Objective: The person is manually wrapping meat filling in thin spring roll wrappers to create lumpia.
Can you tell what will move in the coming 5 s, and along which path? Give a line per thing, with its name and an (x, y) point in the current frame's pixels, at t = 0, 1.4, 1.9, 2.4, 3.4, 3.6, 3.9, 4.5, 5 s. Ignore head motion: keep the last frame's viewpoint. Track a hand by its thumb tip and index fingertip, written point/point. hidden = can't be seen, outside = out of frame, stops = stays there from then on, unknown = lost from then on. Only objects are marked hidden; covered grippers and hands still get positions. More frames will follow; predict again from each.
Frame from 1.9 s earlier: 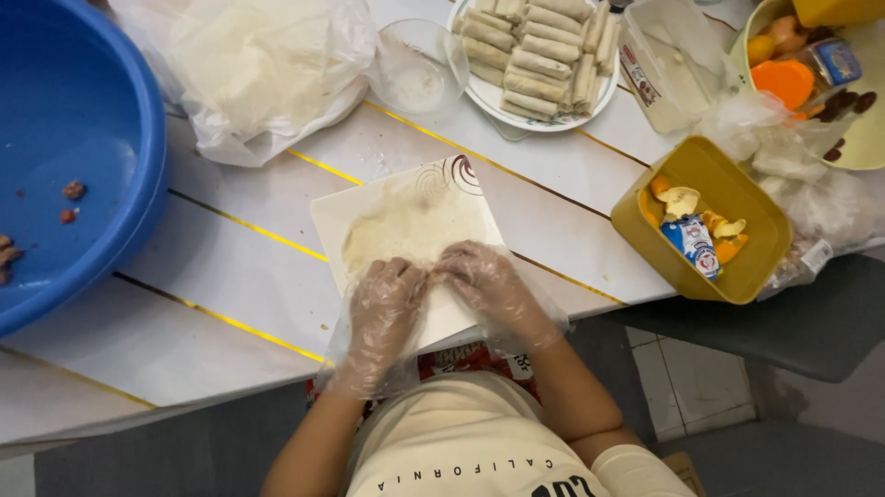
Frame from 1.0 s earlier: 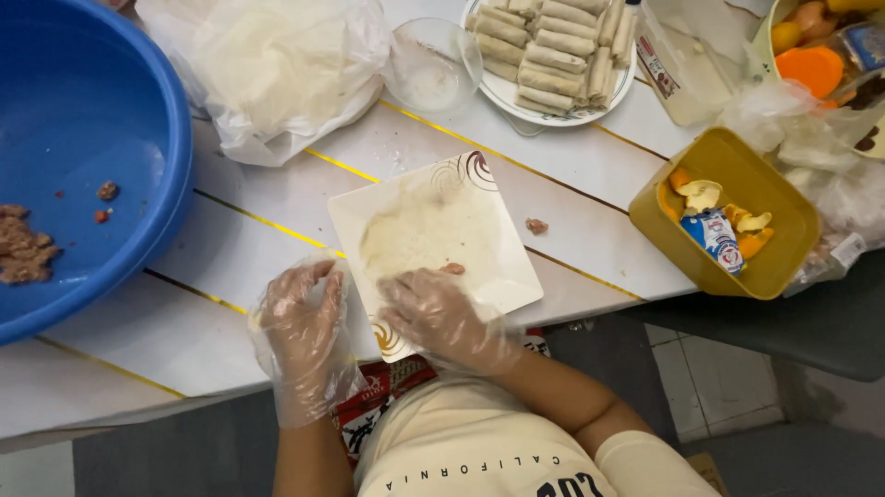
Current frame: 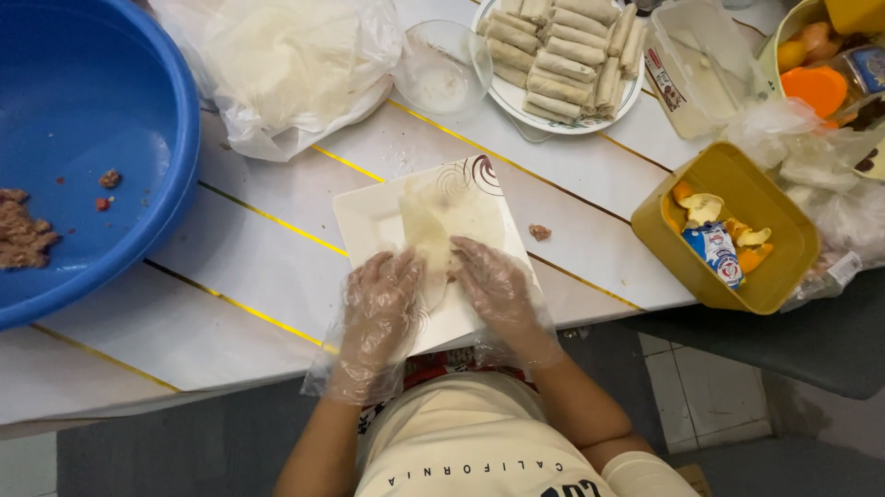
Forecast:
thin spring roll wrapper (lumpia): (445, 248) (428, 248) (427, 245) (427, 246) (429, 242) stops
left hand: (408, 295)/(423, 265) (392, 284)/(395, 273) (428, 282)/(422, 274) (429, 277)/(427, 270) (431, 272)/(425, 268) (447, 276)/(446, 272) (440, 267)/(439, 260) (432, 273)/(440, 267) (430, 266)/(426, 267)
right hand: (448, 278)/(446, 246) (458, 274)/(447, 253) (449, 274)/(443, 260) (446, 271)/(441, 259) (462, 287)/(453, 285) (466, 291)/(456, 283) (467, 294)/(455, 277) (463, 280)/(451, 271) (454, 267)/(445, 252)

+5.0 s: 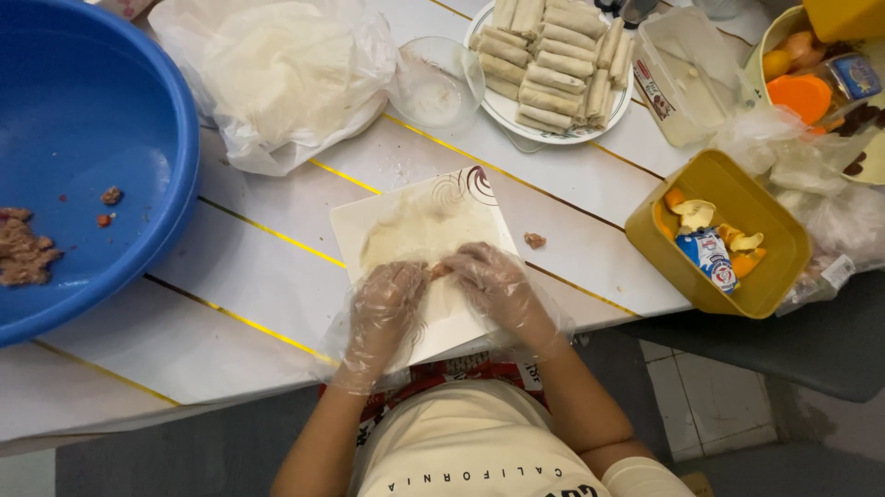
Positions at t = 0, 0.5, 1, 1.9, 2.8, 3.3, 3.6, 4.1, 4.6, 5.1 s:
left hand: (427, 276)/(423, 277) (340, 277)/(333, 262) (349, 276)/(351, 264) (397, 303)/(419, 276) (414, 295)/(426, 268) (416, 308)/(436, 275) (417, 309)/(435, 276) (401, 282)/(407, 253) (413, 272)/(421, 260) (403, 283)/(419, 270)
right hand: (451, 277)/(442, 262) (377, 314)/(369, 273) (389, 296)/(370, 268) (446, 276)/(443, 261) (480, 247)/(490, 221) (475, 247)/(481, 214) (476, 260)/(475, 230) (438, 272)/(421, 262) (432, 284)/(414, 275) (422, 138)/(434, 113)

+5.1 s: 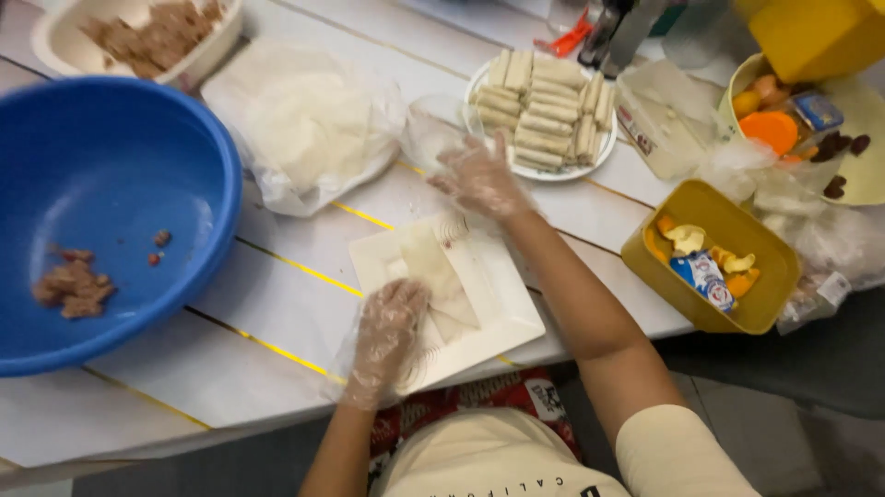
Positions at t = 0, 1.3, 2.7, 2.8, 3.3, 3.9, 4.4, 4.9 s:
thin spring roll wrapper (lumpia): (437, 280) (437, 278) (439, 288) (438, 290) (440, 295) (439, 298) (437, 293) (435, 292)
left hand: (415, 308)/(430, 296) (408, 325)/(431, 303) (416, 315)/(426, 289) (407, 308)/(414, 284) (417, 334)/(437, 311) (436, 347)/(441, 332) (438, 345)/(443, 340) (433, 339)/(442, 338)
right hand: (430, 179)/(440, 158) (464, 296)/(443, 277) (501, 282)/(442, 272) (509, 303)/(443, 285) (502, 323)/(441, 298) (476, 318)/(452, 313) (484, 337)/(453, 332) (487, 330)/(460, 323)

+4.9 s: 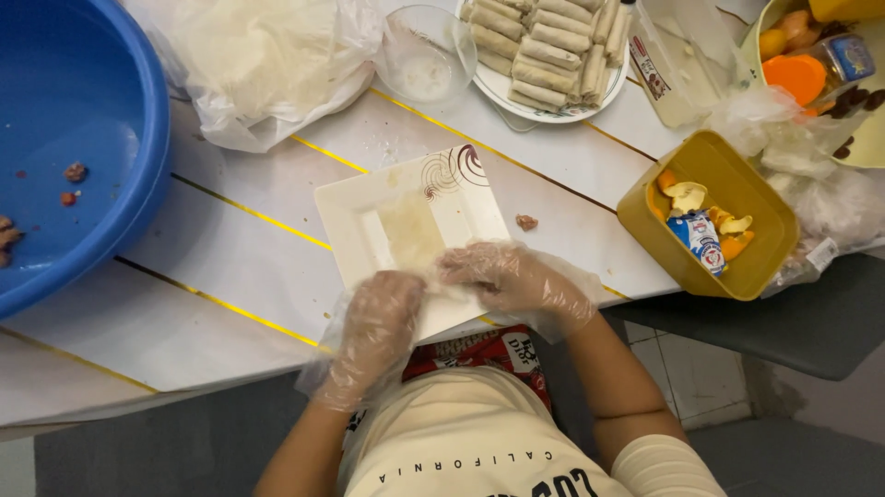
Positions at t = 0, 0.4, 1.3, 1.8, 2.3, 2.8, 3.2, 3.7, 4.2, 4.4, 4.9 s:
left hand: (413, 295)/(423, 293) (427, 297)/(419, 273) (425, 276)/(420, 272) (414, 285)/(422, 276) (414, 276)/(417, 273) (414, 274)/(414, 272) (408, 271)/(415, 259) (401, 294)/(413, 271) (406, 289)/(411, 279) (406, 286)/(409, 274) (403, 281)/(415, 266)
right hand: (472, 287)/(444, 279) (449, 276)/(446, 267) (439, 267)/(454, 260) (431, 281)/(431, 271) (437, 266)/(432, 257) (431, 268)/(427, 258) (430, 254)/(424, 250) (465, 256)/(464, 248) (444, 271)/(445, 251) (443, 268)/(439, 262) (433, 269)/(429, 261)

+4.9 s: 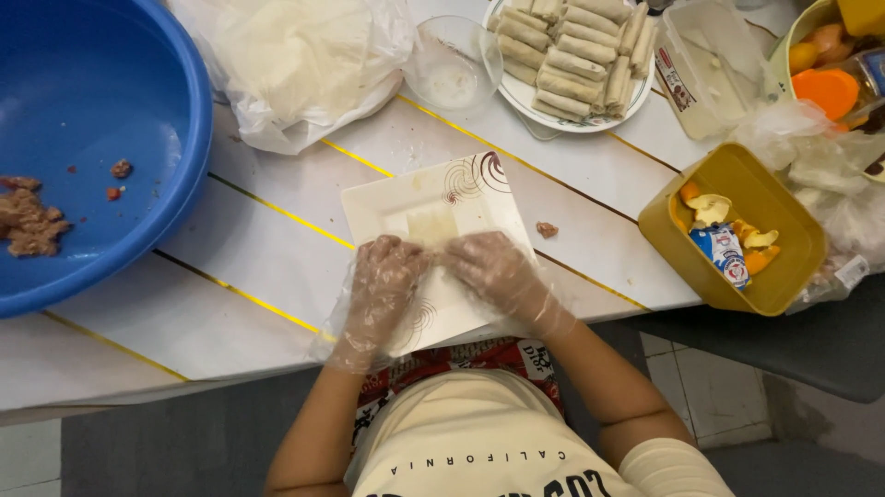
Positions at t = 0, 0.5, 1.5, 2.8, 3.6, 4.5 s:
thin spring roll wrapper (lumpia): (434, 237) (438, 244) (435, 240) (434, 247) (444, 240) (459, 265)
left hand: (417, 279)/(430, 265) (430, 279)/(431, 274) (429, 260)/(431, 257) (428, 251)/(421, 253) (441, 253)/(434, 241) (451, 282)/(453, 262)
right hand: (448, 268)/(444, 261) (454, 272)/(450, 266) (444, 260)/(437, 249) (447, 252)/(437, 244) (465, 239)/(461, 221) (463, 269)/(456, 253)

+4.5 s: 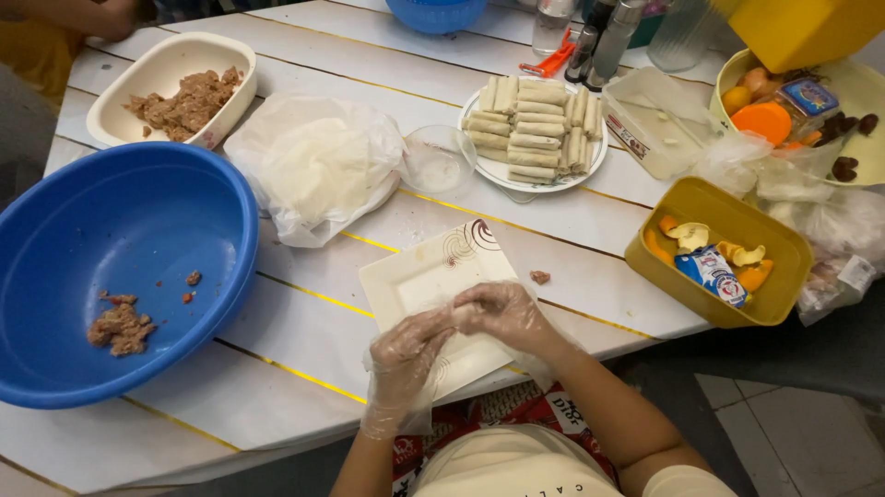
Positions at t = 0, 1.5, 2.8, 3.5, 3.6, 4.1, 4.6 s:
thin spring roll wrapper (lumpia): (456, 316) (458, 312) (458, 309) (551, 104) (551, 97) (545, 104) (538, 113)
left hand: (451, 331)/(448, 313) (451, 329)/(450, 314) (453, 329)/(446, 312) (369, 298)/(361, 283) stops
right hand: (461, 320)/(455, 308) (468, 322)/(461, 305) (473, 317)/(467, 302) (556, 119)/(559, 111) (559, 112)/(558, 106) (551, 115)/(548, 104) (532, 280)/(522, 271)

